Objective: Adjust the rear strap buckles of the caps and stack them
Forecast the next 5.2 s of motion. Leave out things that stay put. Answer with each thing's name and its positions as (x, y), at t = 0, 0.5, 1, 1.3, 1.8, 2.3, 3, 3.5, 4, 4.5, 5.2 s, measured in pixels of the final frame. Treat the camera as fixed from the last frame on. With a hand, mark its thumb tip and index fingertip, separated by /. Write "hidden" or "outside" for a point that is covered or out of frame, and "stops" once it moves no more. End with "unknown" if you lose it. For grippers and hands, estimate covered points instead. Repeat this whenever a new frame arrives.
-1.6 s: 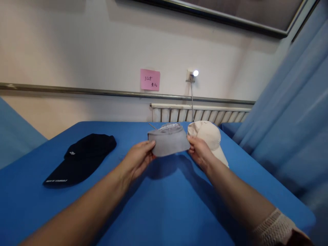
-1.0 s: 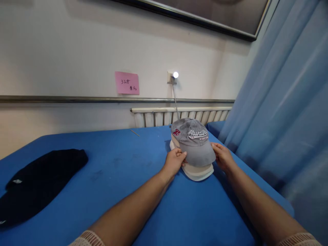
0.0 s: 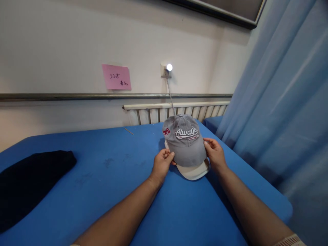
black baseball cap: (30, 184) (30, 184) (30, 184) (10, 196) (10, 198) (125, 166) (123, 165) (124, 166) (124, 164) (121, 161) (120, 165)
left hand: (176, 152)/(173, 154) (176, 154)/(174, 159) (142, 171)/(144, 170) (63, 181)/(60, 171) (61, 182)/(65, 175) (97, 187)/(107, 183) (118, 186)/(121, 185) (116, 182)/(116, 186) (114, 185)/(116, 175) (127, 187)/(131, 177) (130, 205)/(134, 198)
right hand: (203, 142)/(203, 140) (202, 146)/(202, 144) (210, 153)/(209, 148) (166, 188)/(161, 183) (137, 202)/(129, 201) (152, 177)/(150, 164) (150, 187)/(145, 179) (141, 188)/(140, 189) (150, 171)/(151, 175) (149, 173)/(149, 176) (145, 185)/(141, 186)

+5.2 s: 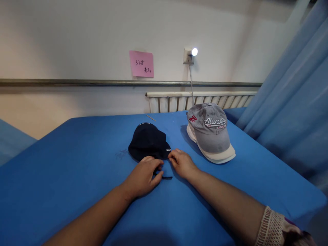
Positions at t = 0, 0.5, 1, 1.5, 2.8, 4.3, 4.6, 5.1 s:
black baseball cap: (149, 142) (148, 143) (148, 144) (149, 143) (152, 143) (151, 148) stops
left hand: (162, 173)/(165, 168) (161, 168)/(165, 169) (161, 164)/(161, 166) (159, 161)/(158, 162) (159, 160)/(157, 160) (153, 159)/(152, 159) (154, 161)/(153, 162) (150, 163)/(152, 162)
right hand: (171, 161)/(168, 160) (170, 154)/(170, 154) (167, 158)/(167, 156) (170, 161)/(165, 155) (166, 165)/(164, 161) (168, 168)/(168, 165) (166, 171)/(165, 167) (168, 169)/(169, 166)

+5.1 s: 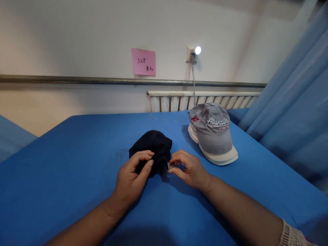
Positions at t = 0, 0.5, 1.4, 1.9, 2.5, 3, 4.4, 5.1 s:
left hand: (151, 163)/(153, 162) (162, 169)/(159, 175) (163, 173)/(160, 181) (163, 173)/(162, 178) (163, 172)/(163, 175) (164, 169)/(163, 172) (163, 172)/(164, 168) (162, 173)/(164, 168)
right hand: (170, 170)/(170, 166) (170, 170)/(172, 167) (168, 175)/(168, 171) (167, 176)/(168, 173) (168, 174)/(168, 171) (168, 170)/(171, 165) (168, 171)/(169, 167) (167, 173)/(167, 170)

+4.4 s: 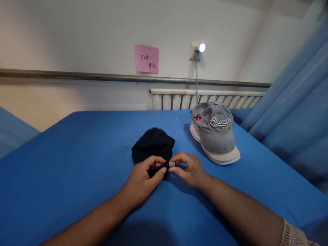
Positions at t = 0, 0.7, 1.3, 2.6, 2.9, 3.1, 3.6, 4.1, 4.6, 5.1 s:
black baseball cap: (153, 146) (153, 146) (155, 145) (155, 144) (160, 142) (158, 143) (157, 144) stops
left hand: (165, 169)/(166, 166) (164, 170)/(166, 165) (161, 167)/(164, 163) (163, 167)/(165, 162) (158, 163)/(159, 155) (161, 166)/(164, 157) (161, 164)/(162, 166) (163, 165)/(165, 167) (163, 164)/(165, 167) (164, 167)/(167, 161)
right hand: (170, 169)/(171, 165) (169, 171)/(169, 167) (171, 167)/(171, 163) (171, 167)/(171, 164) (178, 156)/(179, 152) (175, 159)/(176, 157) (173, 164)/(173, 161) (171, 167)/(172, 165) (172, 166)/(170, 163) (171, 166)/(170, 163)

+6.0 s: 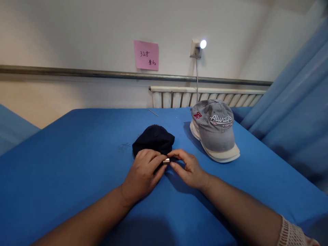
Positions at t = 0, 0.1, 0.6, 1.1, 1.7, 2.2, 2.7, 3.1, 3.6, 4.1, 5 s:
left hand: (164, 165)/(167, 159) (163, 164)/(165, 159) (162, 162)/(161, 158) (161, 160)/(161, 154) (163, 163)/(165, 159) (164, 164)/(165, 157) (164, 162)/(164, 158) (162, 160)/(165, 158) (162, 163)/(166, 162) (160, 168)/(161, 167) (155, 165)/(164, 165)
right hand: (172, 164)/(168, 157) (173, 161)/(169, 156) (177, 156)/(176, 152) (178, 154)/(176, 150) (171, 162)/(162, 157) (175, 159)/(167, 156) (168, 161)/(164, 159) (168, 160)/(164, 159) (169, 160)/(164, 159) (172, 159)/(170, 160) (173, 164)/(164, 150)

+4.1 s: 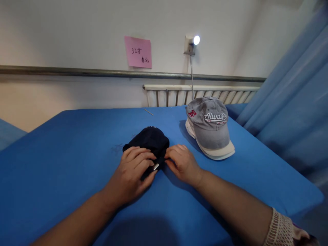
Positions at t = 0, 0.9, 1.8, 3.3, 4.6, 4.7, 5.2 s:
left hand: (154, 169)/(155, 168) (149, 167)/(158, 166) (155, 166)/(159, 165) (151, 163)/(153, 163) (155, 164)/(155, 163) (155, 164)/(154, 165) (156, 166)/(158, 160)
right hand: (166, 160)/(164, 161) (167, 165)/(157, 151) (170, 144)/(169, 143) (163, 170)/(159, 164) (160, 163)/(157, 161) (161, 162)/(156, 159) (162, 166)/(155, 157)

